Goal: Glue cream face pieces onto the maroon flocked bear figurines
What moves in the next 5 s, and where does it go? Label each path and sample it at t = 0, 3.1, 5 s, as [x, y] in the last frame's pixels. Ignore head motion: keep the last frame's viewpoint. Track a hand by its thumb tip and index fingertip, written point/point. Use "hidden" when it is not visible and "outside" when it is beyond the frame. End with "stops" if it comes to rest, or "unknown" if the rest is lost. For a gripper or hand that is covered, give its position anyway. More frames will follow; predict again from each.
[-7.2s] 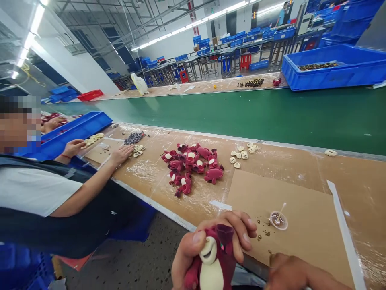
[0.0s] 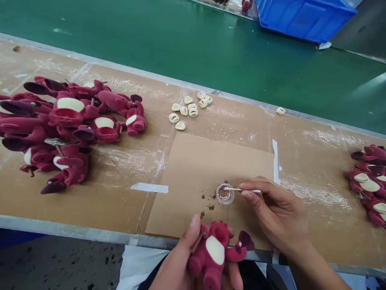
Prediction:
maroon flocked bear figurine: [214, 252] [188, 235] [191, 259]
cotton swab: [240, 189] [236, 197] hidden
left hand: [204, 214]/[237, 237] [209, 237]/[182, 227] [211, 221]/[186, 216]
right hand: [243, 192]/[240, 190] [242, 198]/[234, 197] unknown

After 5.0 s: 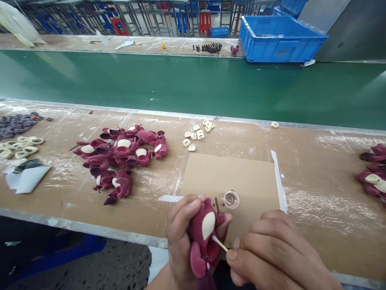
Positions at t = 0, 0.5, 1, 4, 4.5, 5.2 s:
maroon flocked bear figurine: [204, 235] [200, 238] [199, 257] [207, 242] [180, 242] [140, 242]
cotton swab: hidden hidden [242, 202] [245, 197] [234, 195] [234, 195]
left hand: [219, 216]/[199, 204] [216, 214]/[196, 203] [175, 229]/[225, 284] [191, 235]/[219, 236] unknown

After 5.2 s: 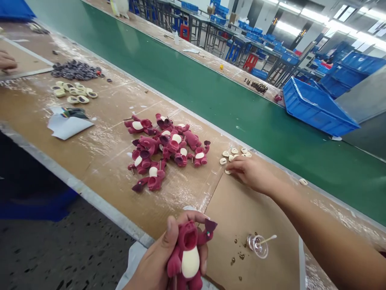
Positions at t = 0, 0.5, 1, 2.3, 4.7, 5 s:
maroon flocked bear figurine: [189, 256] [210, 266] [232, 289] outside hidden outside
maroon flocked bear figurine: [201, 155] [201, 155] [201, 155] [201, 155] [214, 165] [224, 227]
cotton swab: [267, 240] [267, 240] [267, 240] [267, 240] [276, 242] [277, 241]
cream face piece: [229, 171] [233, 177] [243, 274] outside hidden outside
left hand: [174, 213]/[206, 225] [196, 224]/[229, 241] [231, 258]/[255, 263] outside [233, 167]/[225, 154] unknown
right hand: [230, 171]/[226, 172] [243, 176]/[238, 184] [269, 271]/[260, 289] outside/[286, 266] [271, 235]/[258, 240] [279, 247]/[271, 240]

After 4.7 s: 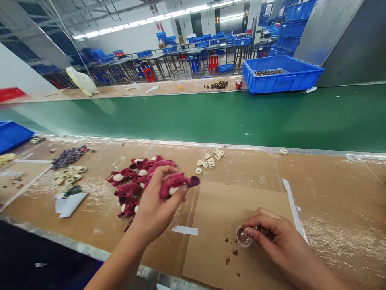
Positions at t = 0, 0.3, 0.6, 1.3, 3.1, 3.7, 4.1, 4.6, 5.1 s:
maroon flocked bear figurine: [174, 185] [199, 236] outside [249, 286] hidden [225, 273] [231, 269] [236, 273] [233, 271]
cotton swab: [252, 229] [249, 227] [251, 229] [256, 229] [272, 246] [254, 238] [261, 235] [241, 251] [237, 257]
right hand: [244, 224]/[239, 233] [255, 233]/[244, 229] [260, 232]/[248, 229] [264, 228]/[259, 229] [285, 253]/[278, 253] [262, 238]/[258, 239] [268, 237]/[264, 233] [251, 253]/[244, 252] [255, 268]/[244, 278]

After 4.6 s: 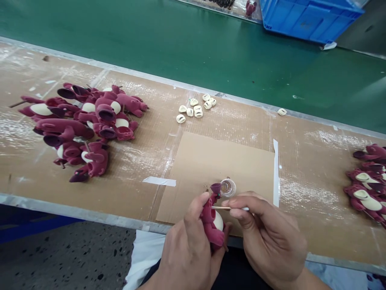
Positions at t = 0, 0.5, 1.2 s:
maroon flocked bear figurine: [213, 222] [211, 221] [198, 241]
cotton swab: [229, 208] [223, 214] [236, 187]
left hand: [216, 223]/[205, 194] [216, 223]/[203, 196] [180, 209]/[223, 232]
right hand: [236, 207]/[230, 207] [237, 220]/[226, 231] [243, 185]/[239, 188]

